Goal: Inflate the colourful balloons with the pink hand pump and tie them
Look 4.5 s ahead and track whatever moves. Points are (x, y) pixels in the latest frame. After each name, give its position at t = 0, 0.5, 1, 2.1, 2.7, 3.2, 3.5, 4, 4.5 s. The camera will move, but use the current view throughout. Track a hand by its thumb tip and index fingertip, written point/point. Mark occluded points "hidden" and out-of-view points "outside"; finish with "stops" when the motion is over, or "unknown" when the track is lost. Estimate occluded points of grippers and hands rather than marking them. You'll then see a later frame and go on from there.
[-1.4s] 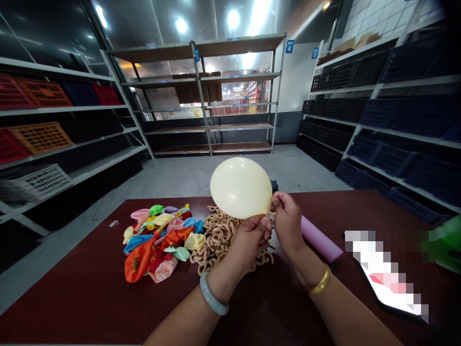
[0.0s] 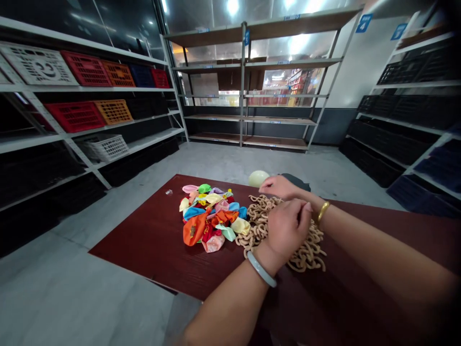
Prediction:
pale yellow balloon: (241, 227) (248, 199) (296, 186) (275, 193) (260, 189) (269, 191) (274, 193) (273, 187) (276, 188)
pink hand pump: (406, 255) (406, 255) hidden (368, 242) (330, 225) (338, 225) (343, 224) (344, 226) (347, 227)
left hand: (310, 209)/(314, 212) (321, 224)/(328, 223) (298, 191)/(301, 199) (281, 191)/(285, 188) (264, 185)/(268, 187) (285, 189)/(284, 192) (290, 193)/(288, 194) (290, 192)/(289, 191) (298, 198)/(297, 201)
right hand: (264, 191)/(267, 188) (254, 199)/(254, 200) (308, 183)/(300, 184) (352, 241)/(360, 233) (312, 227)/(315, 212) (319, 229)/(321, 214) (322, 228)/(323, 212) stops

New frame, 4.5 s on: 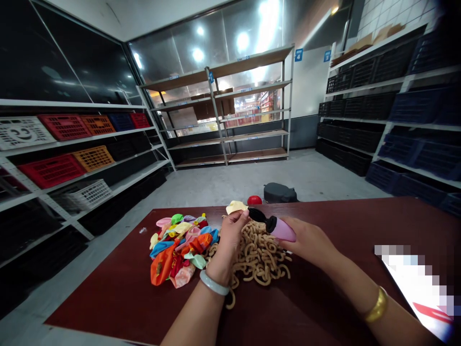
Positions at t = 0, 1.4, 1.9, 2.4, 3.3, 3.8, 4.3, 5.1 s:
pale yellow balloon: (236, 207) (221, 222) (168, 213) (197, 214) (168, 218) (208, 218) (161, 218) (195, 216)
pink hand pump: (287, 232) (272, 244) (273, 245) (270, 247) (287, 236) (278, 244) (285, 236) (277, 243)
left hand: (249, 212)/(252, 215) (234, 209)/(236, 224) (191, 203)/(194, 220) (222, 206)/(224, 224) (196, 205)/(200, 221) (239, 209)/(240, 227) (194, 204)/(198, 220) (228, 207)/(230, 224)
right hand: (278, 239)/(277, 222) (267, 250)/(266, 231) (268, 251)/(267, 230) (265, 255)/(265, 234) (278, 240)/(278, 225) (267, 248)/(268, 233) (276, 240)/(278, 225) (268, 247)/(272, 234)

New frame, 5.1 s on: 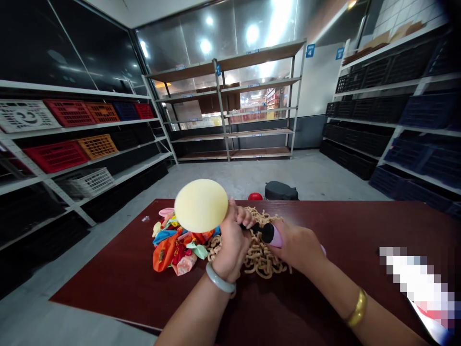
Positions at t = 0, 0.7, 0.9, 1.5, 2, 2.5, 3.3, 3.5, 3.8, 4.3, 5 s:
pale yellow balloon: (201, 205) (216, 210) (219, 207) (185, 203) (218, 204) (167, 206) (198, 203) (167, 202) (185, 206) (212, 207) (189, 207)
pink hand pump: (281, 237) (287, 238) (286, 239) (295, 232) (286, 238) (289, 234) (285, 237) (289, 233) (295, 233) (287, 239) (292, 235)
left hand: (234, 198)/(235, 215) (242, 205)/(248, 221) (244, 206)/(252, 223) (217, 195)/(219, 209) (252, 204)/(252, 221) (197, 193)/(207, 211) (231, 198)/(235, 216) (210, 192)/(213, 209) (223, 196)/(226, 214) (247, 205)/(251, 222) (228, 199)/(233, 216)
right hand: (271, 241)/(275, 228) (277, 241)/(279, 224) (274, 242)/(278, 225) (280, 237)/(287, 223) (275, 242)/(279, 226) (277, 239)/(284, 225) (273, 241)/(277, 224) (277, 238)/(281, 225) (281, 238)/(287, 224) (274, 243)/(279, 229) (278, 240)/(282, 223)

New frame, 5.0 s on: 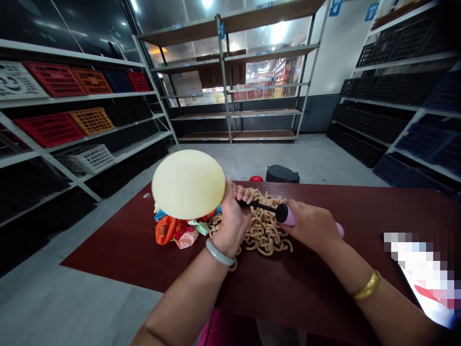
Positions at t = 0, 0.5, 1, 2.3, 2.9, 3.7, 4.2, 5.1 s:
pale yellow balloon: (189, 184) (202, 181) (163, 184) (182, 183) (184, 178) (203, 188) (154, 178) (204, 185)
left hand: (232, 178)/(235, 195) (244, 180)/(245, 199) (212, 173)/(218, 190) (229, 177)/(233, 195) (230, 176)/(235, 196) (251, 187)/(255, 204) (209, 170)/(213, 189) (249, 185)/(254, 203)

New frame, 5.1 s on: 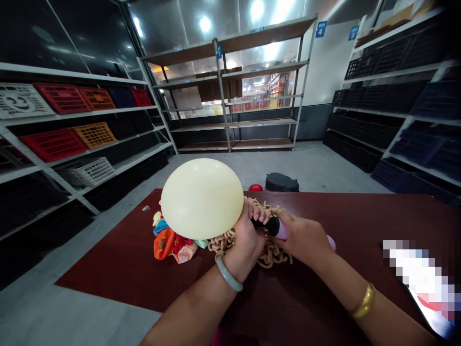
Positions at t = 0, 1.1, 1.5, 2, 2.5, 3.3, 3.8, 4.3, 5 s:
pale yellow balloon: (202, 198) (200, 199) (153, 198) (184, 200) (196, 197) (186, 190) (244, 186) (309, 188) (321, 179)
pink hand pump: (287, 231) (287, 230) (289, 225) (290, 229) (291, 233) (317, 223) (352, 249) stops
left hand: (246, 197)/(252, 215) (250, 197)/(251, 214) (203, 184)/(207, 201) (235, 192)/(238, 208) (244, 197)/(247, 211) (224, 188)/(231, 198) (263, 203)/(258, 220) unknown
right hand: (274, 233)/(279, 221) (275, 234)/(278, 220) (277, 228)/(282, 214) (277, 232)/(279, 213) (271, 234)/(265, 212) (297, 215)/(299, 203) (279, 226)/(277, 208) (290, 221)/(282, 204) (292, 215)/(286, 225)

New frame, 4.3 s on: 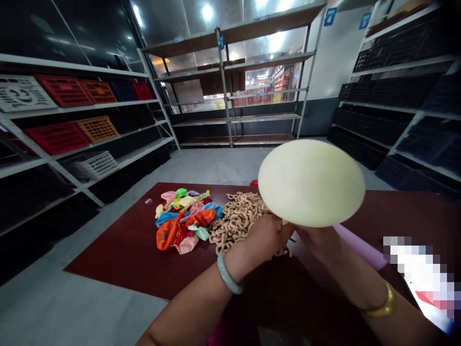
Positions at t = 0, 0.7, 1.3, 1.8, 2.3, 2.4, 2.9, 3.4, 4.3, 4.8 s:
pale yellow balloon: (311, 183) (323, 174) (249, 148) (224, 154) (227, 165) (234, 170) (253, 167) (238, 174) (256, 163) (249, 165)
tan C-shaped clip: hidden hidden hidden hidden (259, 184) (253, 180) (247, 187) (244, 195) (250, 198) (239, 190)
right hand: (291, 215)/(283, 198) (292, 210)/(286, 219) (248, 192)/(245, 191) (250, 198)/(250, 199) (255, 173)/(258, 176) (253, 174)/(256, 176) (252, 177)/(255, 177) (256, 181)/(259, 182) (244, 171)/(244, 170) (247, 193)/(252, 204)

